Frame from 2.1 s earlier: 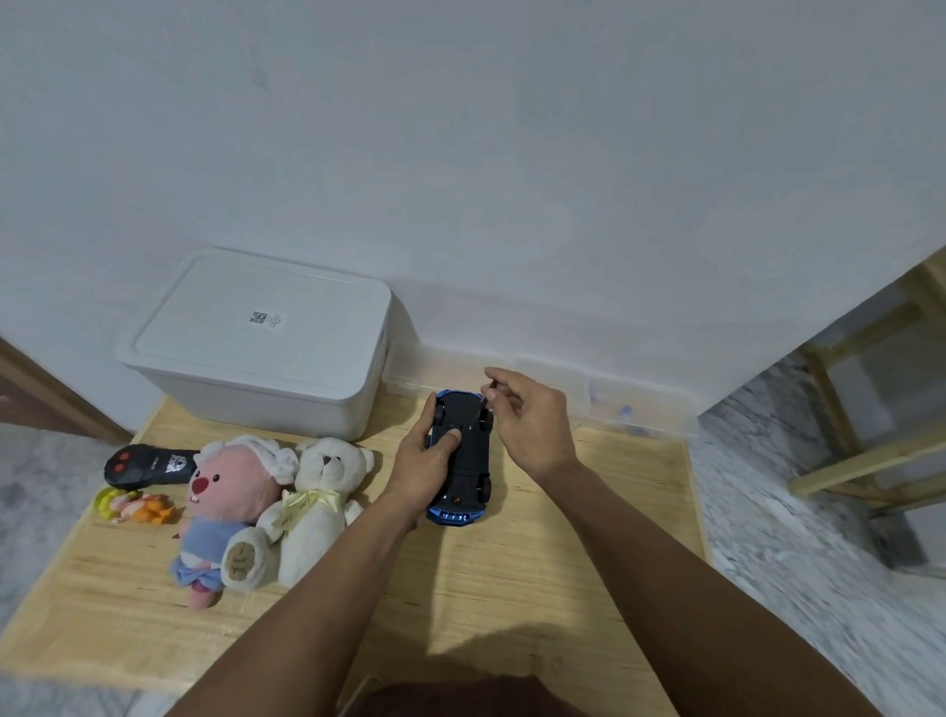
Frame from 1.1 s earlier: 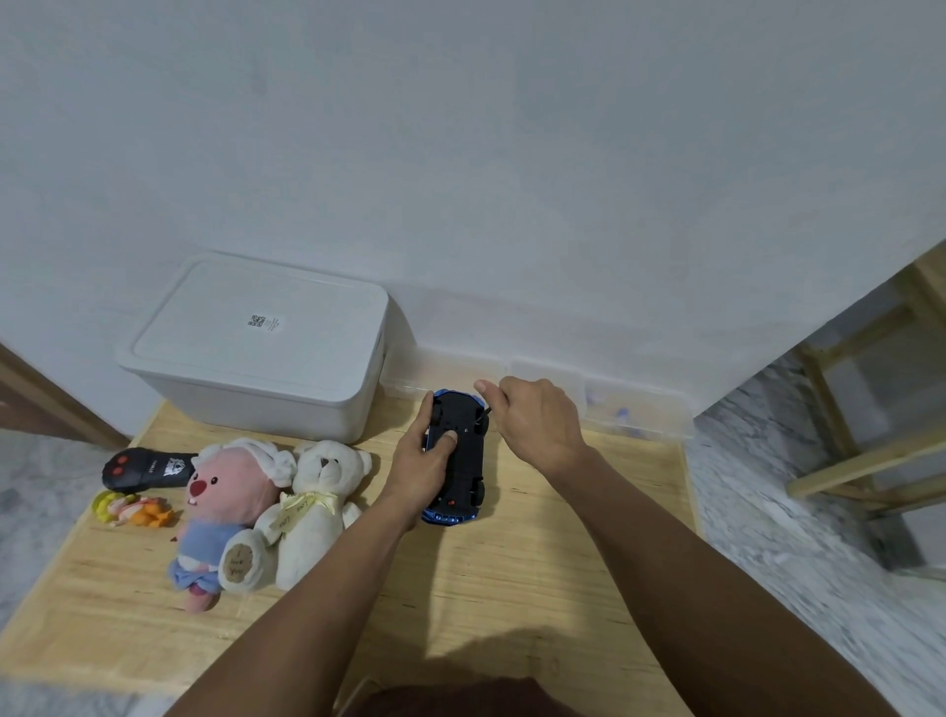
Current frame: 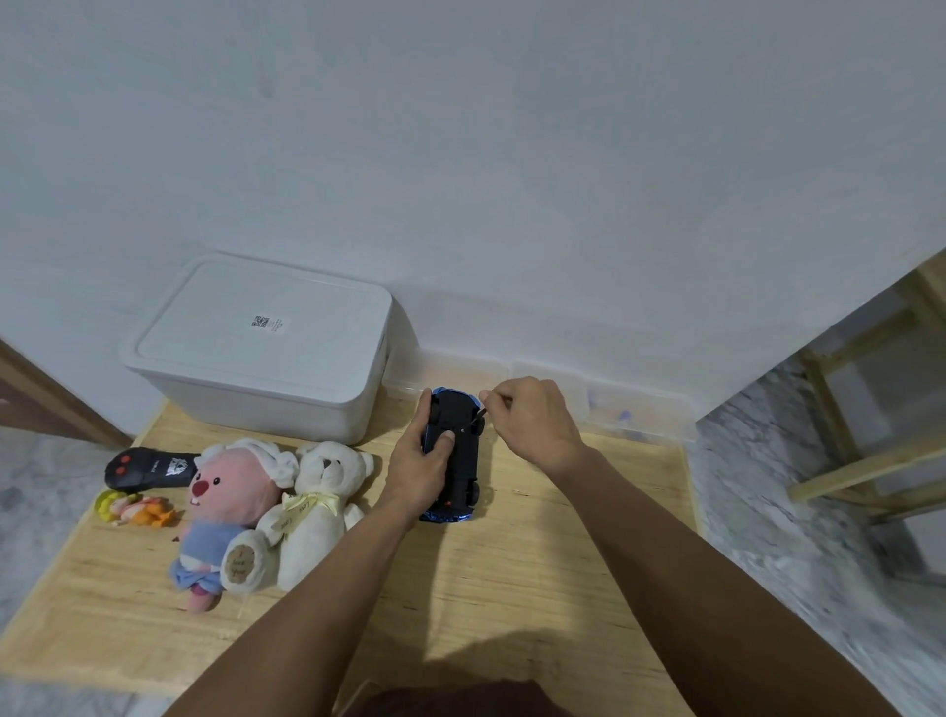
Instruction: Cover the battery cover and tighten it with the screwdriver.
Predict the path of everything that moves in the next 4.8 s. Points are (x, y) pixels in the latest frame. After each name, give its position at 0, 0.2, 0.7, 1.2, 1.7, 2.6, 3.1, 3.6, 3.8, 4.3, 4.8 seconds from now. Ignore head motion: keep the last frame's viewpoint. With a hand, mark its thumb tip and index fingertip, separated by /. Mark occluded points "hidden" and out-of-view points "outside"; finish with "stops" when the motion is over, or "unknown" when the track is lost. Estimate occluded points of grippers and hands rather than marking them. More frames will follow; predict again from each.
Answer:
blue toy car: (451, 455) (448, 453) (446, 452) (449, 455) (443, 458) (435, 477) (437, 473) (438, 474) (440, 474) (451, 467) (465, 472)
small screwdriver: (482, 411) (482, 411) (481, 414) (485, 416) (492, 396) (486, 458) (479, 457) (483, 450) (493, 428) (487, 435) (496, 421)
left hand: (449, 433)/(430, 386) (447, 431)/(427, 385) (444, 431)/(425, 383) (447, 432)/(426, 385) (439, 432)/(423, 395) (424, 446)/(429, 450) (426, 447)/(434, 448) (429, 446)/(434, 451) (435, 447)/(436, 457) (436, 456)/(459, 426) (473, 468)/(467, 449)
right hand: (488, 391)/(495, 428) (490, 400)/(493, 404) (486, 384)/(511, 419) (481, 383)/(518, 431) (507, 388)/(515, 415) (492, 468)/(487, 462) (494, 466)/(481, 463) (499, 459)/(486, 455) (505, 441)/(494, 435) (481, 447)/(480, 446) (486, 439)/(487, 442)

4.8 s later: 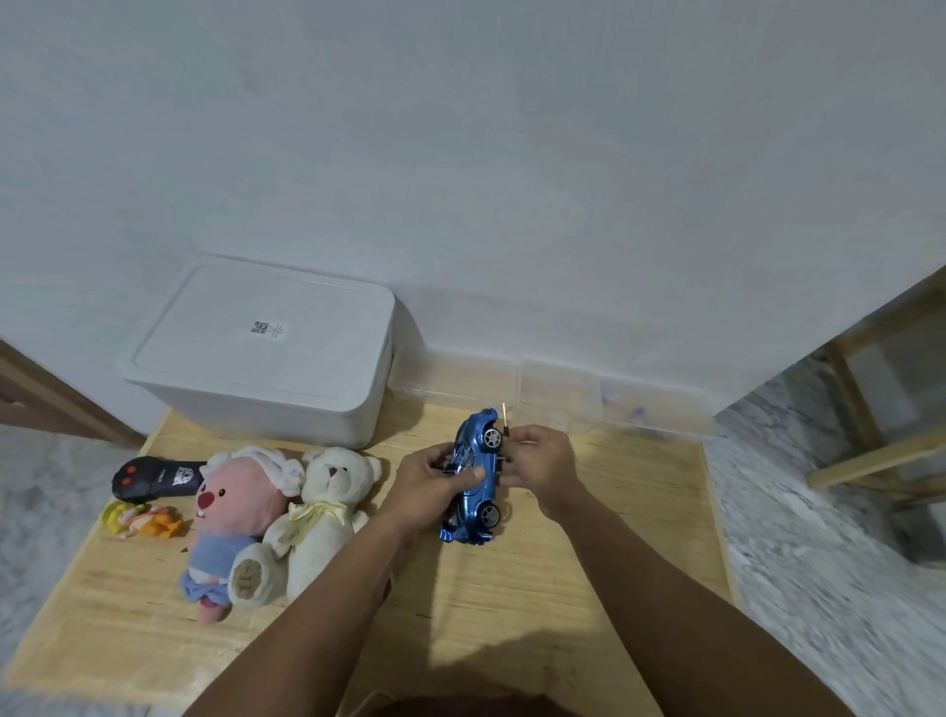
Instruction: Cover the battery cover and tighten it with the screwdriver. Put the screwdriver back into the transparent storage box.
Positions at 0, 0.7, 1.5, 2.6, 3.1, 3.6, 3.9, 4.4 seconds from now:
blue toy car: (475, 478) (472, 497) stops
small screwdriver: (506, 424) (496, 448) (495, 389) (478, 392) (472, 374) stops
left hand: (483, 475)/(476, 453) (499, 490)/(455, 462) (422, 394)/(428, 390) (435, 357)/(436, 356) (450, 400)/(427, 383) (451, 431)/(421, 374) (449, 431)/(421, 377) (476, 433)/(465, 372)
right hand: (496, 443)/(497, 446) (500, 463)/(494, 465) (491, 394)/(481, 396) (505, 393)/(487, 380) (508, 404)/(500, 391) (518, 412)/(500, 407) (518, 417)/(501, 409) (560, 438)/(555, 386)

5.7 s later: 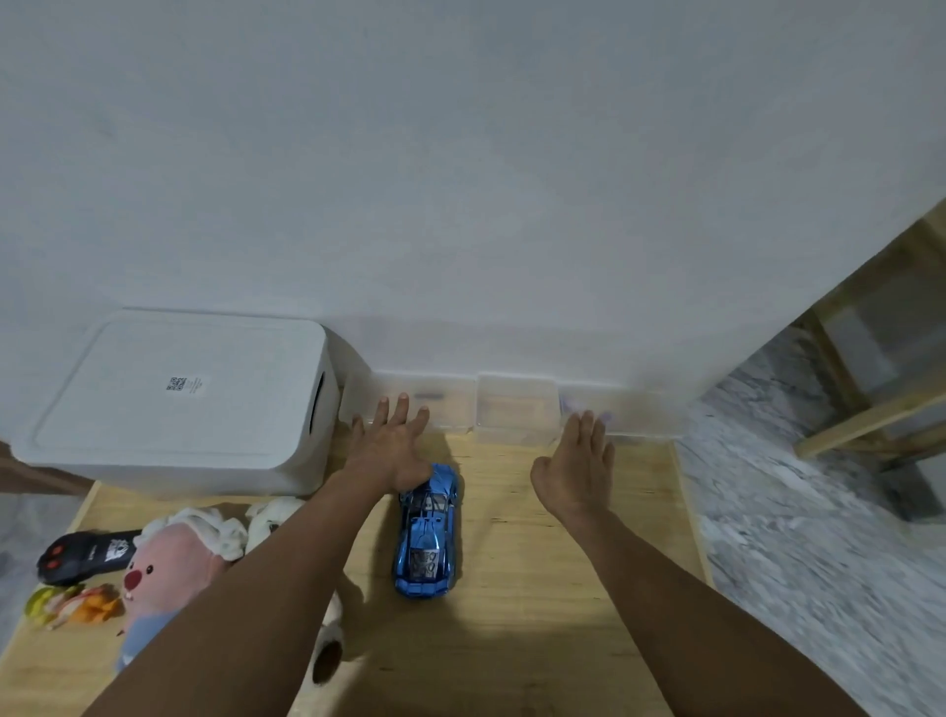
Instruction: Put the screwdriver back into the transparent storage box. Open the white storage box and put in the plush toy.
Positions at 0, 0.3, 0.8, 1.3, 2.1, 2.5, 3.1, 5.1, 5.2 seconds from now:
white storage box lid: (180, 384) (180, 384) (180, 384) (180, 384) (180, 384) (180, 384) (178, 395) (340, 391) (399, 414)
left hand: (429, 465)/(425, 401) (428, 464)/(425, 400) (431, 467)/(427, 400) (413, 463)/(409, 406) (337, 575)/(325, 524) (171, 541)/(156, 522) outside/(112, 442) (213, 410)/(184, 421) (282, 428)/(257, 441)
right hand: (549, 457)/(582, 411) (557, 468)/(577, 411) (558, 484)/(580, 417) (554, 482)/(577, 415) (452, 546)/(444, 489) (309, 499)/(318, 471) (273, 460)/(286, 463) (460, 450)/(461, 445) unknown

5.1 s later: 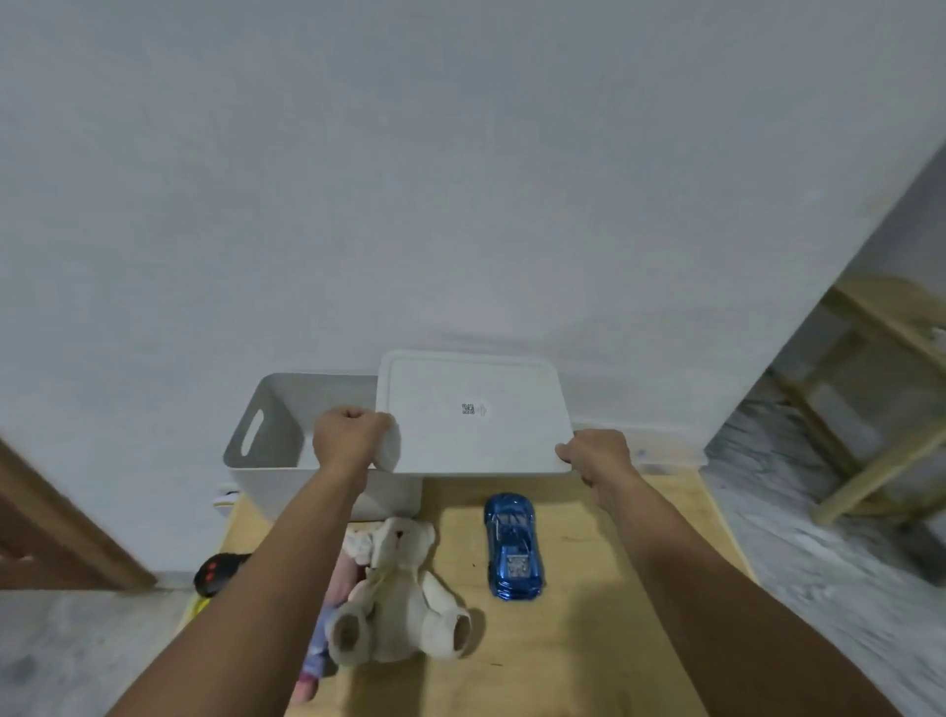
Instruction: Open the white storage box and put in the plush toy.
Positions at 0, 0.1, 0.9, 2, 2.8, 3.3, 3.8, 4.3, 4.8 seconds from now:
white storage box lid: (473, 411) (515, 426) (688, 580) (657, 551) stops
pink plush toy in blue dress: (334, 606) (334, 606) (334, 606) (334, 606) (317, 608) (264, 425) (306, 413) (322, 440) (315, 433)
white teddy bear: (396, 596) (396, 596) (396, 596) (396, 596) (414, 600) (390, 432) (367, 424) (374, 449) (369, 441)
left hand: (391, 421)/(378, 425) (435, 436)/(424, 442) (628, 597)/(604, 590) (427, 498)/(424, 505) (361, 580)/(350, 534) (292, 408)/(290, 359) (331, 406)/(305, 370) (327, 434)/(315, 422) (324, 415)/(319, 408)

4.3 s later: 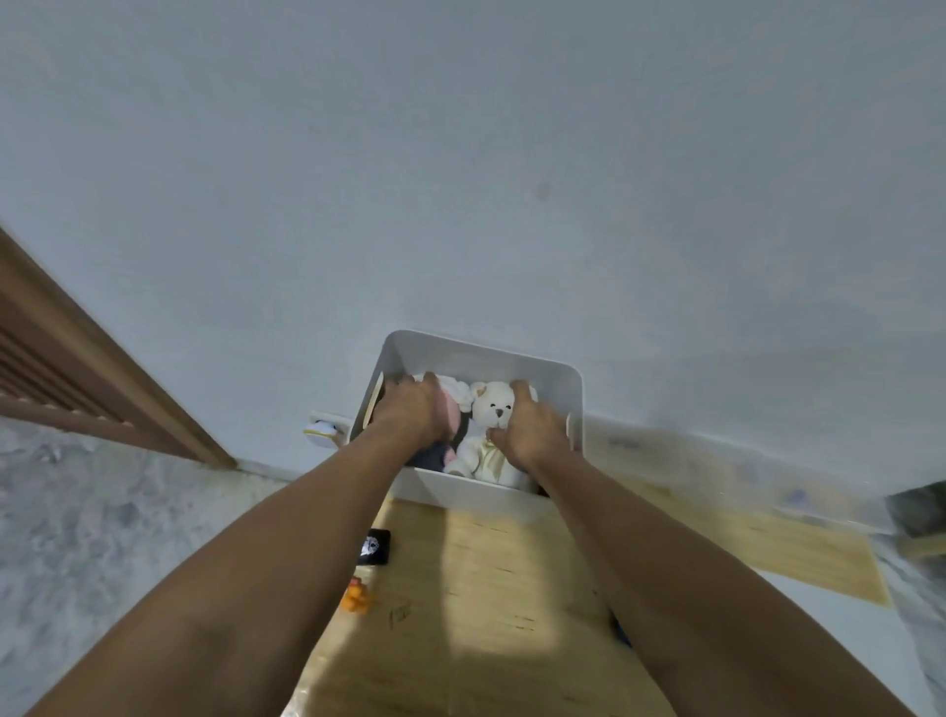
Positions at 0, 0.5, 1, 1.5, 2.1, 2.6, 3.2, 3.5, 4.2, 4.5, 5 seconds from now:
black remote control: (371, 547) (371, 547) (371, 547) (347, 546) (348, 539) (309, 513) (455, 396) (510, 449) (500, 463) (509, 463) (508, 465)
small yellow and orange doll: (353, 596) (353, 596) (353, 596) (353, 596) (327, 602) (304, 586) (350, 426) (400, 410) (462, 410) stops
left hand: (443, 413)/(426, 391) (446, 396)/(436, 380) (321, 432)/(326, 425) (377, 583)/(320, 562) (352, 610)/(325, 594) (331, 603)/(280, 545) (377, 467)/(328, 381) (433, 449)/(392, 376) (464, 442)/(464, 380) (474, 449)/(476, 390) (468, 431)/(477, 378)
right hand: (490, 429)/(510, 396) (500, 416)/(524, 388) (406, 433)/(404, 434) (378, 542)/(360, 529) (367, 558)/(358, 528) (321, 547)/(310, 490) (461, 431)/(459, 369) (515, 453)/(509, 432) (497, 467)/(506, 441) (529, 458)/(520, 425) (536, 445)/(520, 422)

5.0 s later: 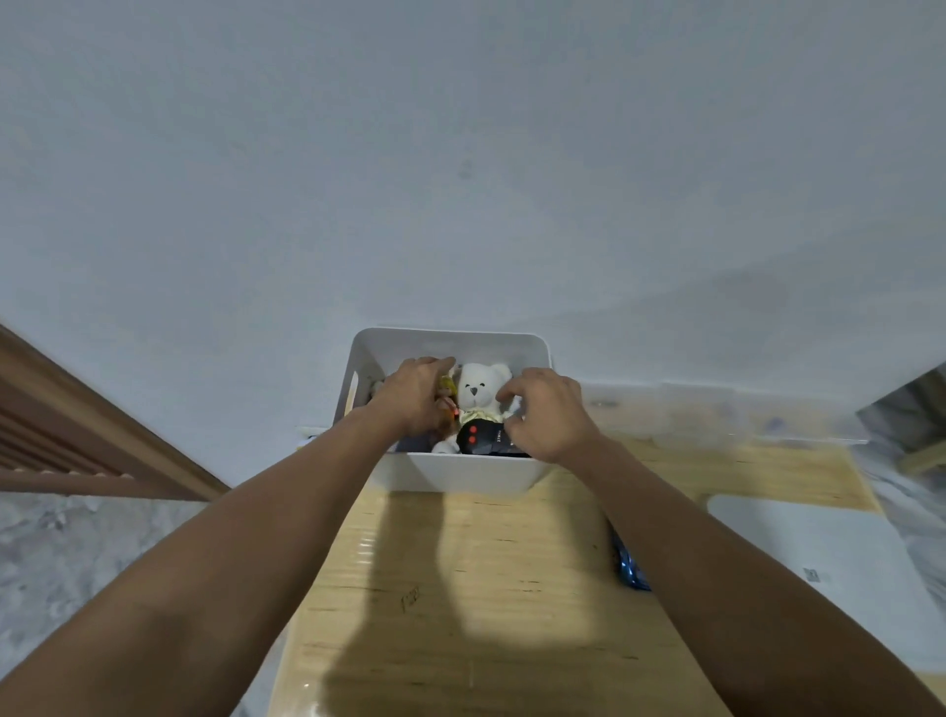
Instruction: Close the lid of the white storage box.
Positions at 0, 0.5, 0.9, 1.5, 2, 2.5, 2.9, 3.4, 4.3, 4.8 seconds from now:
white storage box lid: (820, 577) (820, 577) (820, 577) (846, 588) (868, 548) (744, 463) (587, 401) (463, 389) (450, 393) (451, 392)
black remote control: (491, 439) (519, 444) (519, 444) (519, 444) (519, 444) (519, 444) hidden hidden hidden hidden
left hand: (449, 415)/(451, 364) (609, 383)/(603, 354) (770, 541)/(720, 490) (793, 618)/(738, 564) (765, 519)/(740, 513) (634, 392)/(611, 431) (554, 384)/(487, 385) (364, 371)/(358, 390) (370, 381)/(357, 357) (431, 388)/(404, 345)
right hand: (514, 416)/(497, 398) (675, 419)/(651, 405) (869, 535)/(837, 521) (936, 630)/(937, 579) outside (838, 417)/(875, 470) (637, 379)/(658, 380) (558, 370)/(562, 367) (548, 375)/(551, 350) (485, 388)/(518, 345)

